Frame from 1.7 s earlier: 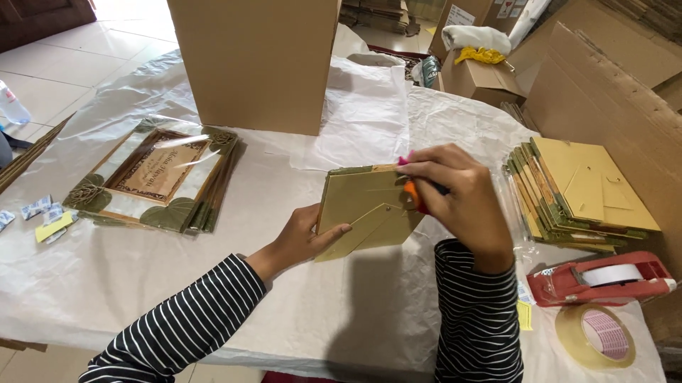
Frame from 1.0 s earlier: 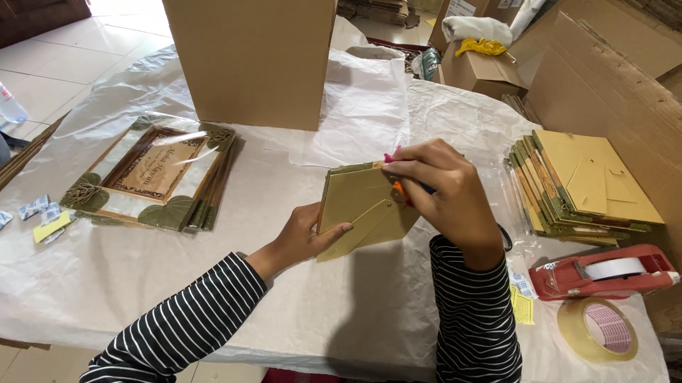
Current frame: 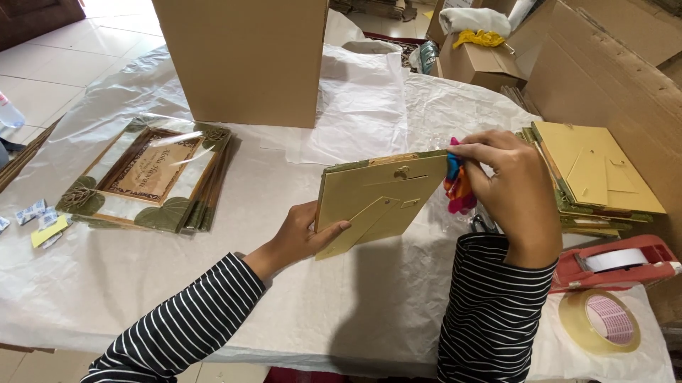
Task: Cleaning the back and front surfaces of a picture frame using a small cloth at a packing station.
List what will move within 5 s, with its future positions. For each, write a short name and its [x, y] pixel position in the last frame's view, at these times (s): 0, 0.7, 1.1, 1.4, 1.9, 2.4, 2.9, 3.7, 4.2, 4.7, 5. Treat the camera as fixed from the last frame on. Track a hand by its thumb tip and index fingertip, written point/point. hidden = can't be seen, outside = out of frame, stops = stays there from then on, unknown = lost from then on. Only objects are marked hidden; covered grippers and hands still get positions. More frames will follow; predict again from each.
small multicolored cloth: [458, 181] [431, 148] [401, 167] [409, 164] [451, 141] [468, 149] [424, 166] [382, 299] [341, 331] [336, 331] [361, 233]
right hand: [467, 160]/[450, 150] [449, 142]/[445, 136] [413, 175]/[401, 168] [429, 171]/[416, 171] [486, 124]/[480, 126] [518, 124]/[511, 118] [418, 182]/[416, 153] [381, 285]/[378, 281] [339, 334]/[348, 332] [351, 333]/[344, 339] [360, 235]/[362, 238]

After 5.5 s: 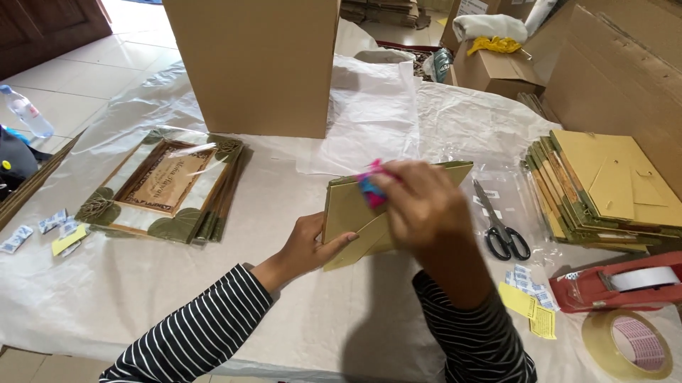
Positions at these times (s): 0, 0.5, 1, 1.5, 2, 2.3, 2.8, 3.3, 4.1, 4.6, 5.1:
leaf-decorated picture frame: [384, 216] [394, 215] [375, 202] [368, 194] stops
small multicolored cloth: [374, 185] [333, 200] [367, 179] [425, 153] [420, 179] [426, 172] [423, 173] [424, 165] [416, 169] [433, 165] [427, 166]
left hand: [352, 235]/[344, 231] [346, 237]/[334, 236] [354, 219]/[345, 217] [351, 217]/[342, 214] [352, 219]/[342, 216] [349, 224]/[340, 220] stops
right hand: [383, 190]/[375, 174] [332, 213]/[325, 204] [369, 188]/[376, 184] [433, 162]/[427, 155] [418, 187]/[418, 173] [418, 177]/[423, 164] [417, 176]/[422, 163] [420, 169]/[426, 158] [415, 171]/[420, 160] [424, 171]/[434, 158] [420, 168]/[430, 157]

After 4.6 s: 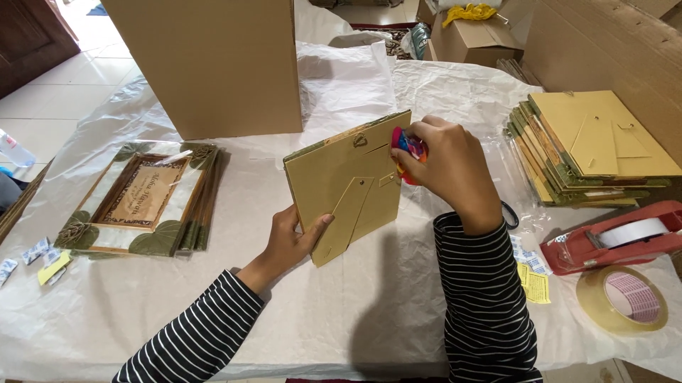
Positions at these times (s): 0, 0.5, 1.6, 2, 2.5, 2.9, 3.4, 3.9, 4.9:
leaf-decorated picture frame: [347, 185] [346, 187] [344, 187] [343, 186] [341, 181] [341, 183] [337, 184] [336, 181] [358, 210]
small multicolored cloth: [406, 149] [401, 150] [384, 167] [377, 171] [326, 211] [370, 179] [383, 161] [420, 140] [422, 115]
left hand: [330, 218]/[323, 213] [329, 220]/[323, 217] [327, 220]/[322, 216] [329, 218]/[323, 215] [328, 222]/[321, 214] [331, 214]/[324, 209] [318, 215]/[312, 216] [315, 214]/[320, 206] [307, 194]/[316, 194]
right hand: [398, 156]/[407, 141] [394, 153]/[403, 140] [379, 153]/[385, 151] [373, 155]/[377, 150] [324, 215]/[323, 204] [374, 182]/[372, 167] [381, 158]/[377, 141] [392, 124]/[394, 119] [440, 99]/[437, 81]

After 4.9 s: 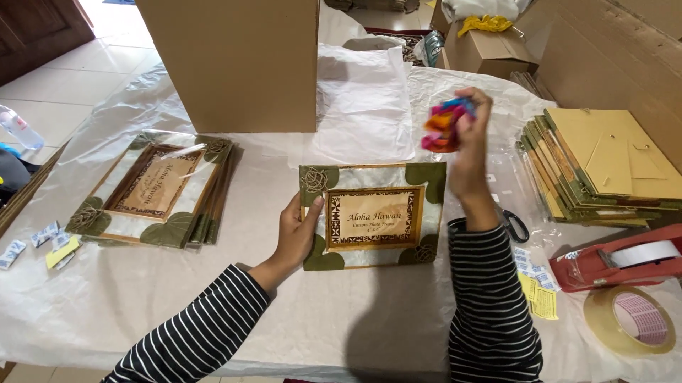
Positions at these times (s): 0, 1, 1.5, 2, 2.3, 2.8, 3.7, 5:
leaf-decorated picture frame: [373, 216] [368, 214] [351, 198] [340, 194] stops
small multicolored cloth: [445, 124] [350, 164] [340, 149] [370, 154] [313, 196] [322, 228] [355, 221] [346, 184]
left hand: [322, 196]/[331, 197] [315, 198]/[321, 199] [296, 183]/[304, 185] [292, 178]/[297, 189] [293, 182]/[299, 191] [299, 182]/[299, 190] [320, 201]/[303, 188] [323, 200]/[304, 185]
right hand: [466, 110]/[462, 91] [323, 197]/[308, 183] [331, 186]/[306, 169] [370, 162]/[368, 144] [308, 206]/[304, 198] [322, 235]/[318, 228] [358, 221]/[355, 220] [353, 187]/[345, 185]

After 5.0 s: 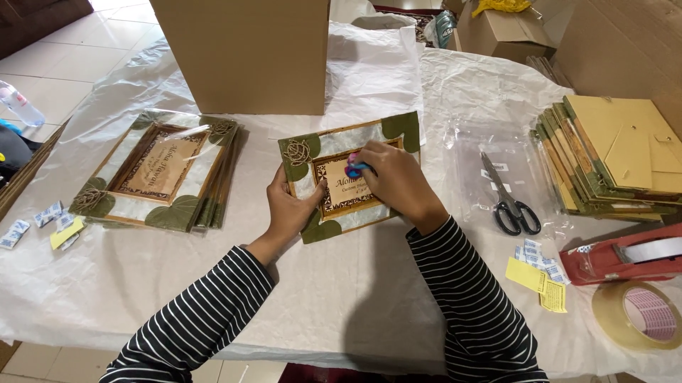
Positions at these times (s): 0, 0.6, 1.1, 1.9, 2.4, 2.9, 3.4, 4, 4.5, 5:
leaf-decorated picture frame: [353, 178] [353, 177] [353, 176] [355, 175] [356, 176] [359, 176] [361, 180] [365, 184] stops
small multicolored cloth: [356, 167] [339, 172] [330, 212] [344, 235] [419, 204] [415, 144] [424, 120] [455, 117] [410, 143] [416, 132]
left hand: [331, 183]/[312, 167] [328, 173]/[314, 168] [293, 165]/[307, 172] [338, 177]/[314, 170] [336, 175]/[314, 169] [337, 177]/[317, 171] [337, 182]/[318, 174] [338, 189]/[319, 178] [335, 190]/[319, 181] [334, 192]/[317, 185]
right hand: [363, 170]/[355, 168] [344, 173]/[336, 171] [332, 214]/[328, 208] [349, 233]/[351, 234] [421, 199]/[416, 194] [414, 142]/[413, 136] [422, 117]/[422, 115] [469, 106]/[458, 111] [416, 126]/[420, 151] [423, 110]/[426, 144]

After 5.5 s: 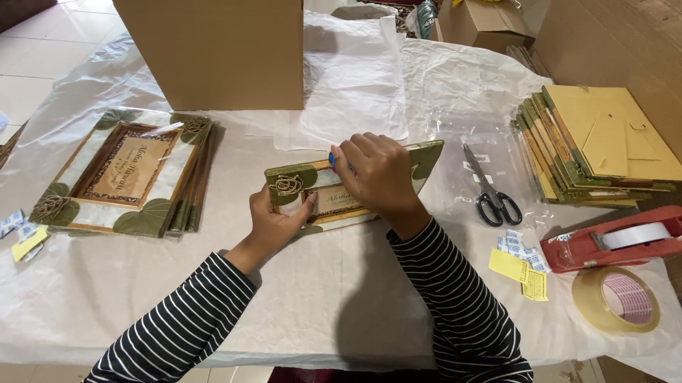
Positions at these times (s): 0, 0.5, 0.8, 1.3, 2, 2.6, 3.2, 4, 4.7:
small multicolored cloth: [334, 160] [362, 145] [338, 159] [413, 122] [588, 185] [606, 221] stops
black-handled scissors: [488, 191] [488, 191] [488, 191] [488, 191] [488, 191] [488, 191] [486, 190] [537, 155] [419, 175]
right hand: [331, 148]/[343, 159] [366, 131]/[380, 153] [336, 151]/[344, 163] [400, 116]/[408, 124] [566, 181]/[577, 176] [492, 179]/[508, 179] [480, 187]/[489, 191] [532, 137]/[545, 120] [423, 154]/[424, 157]

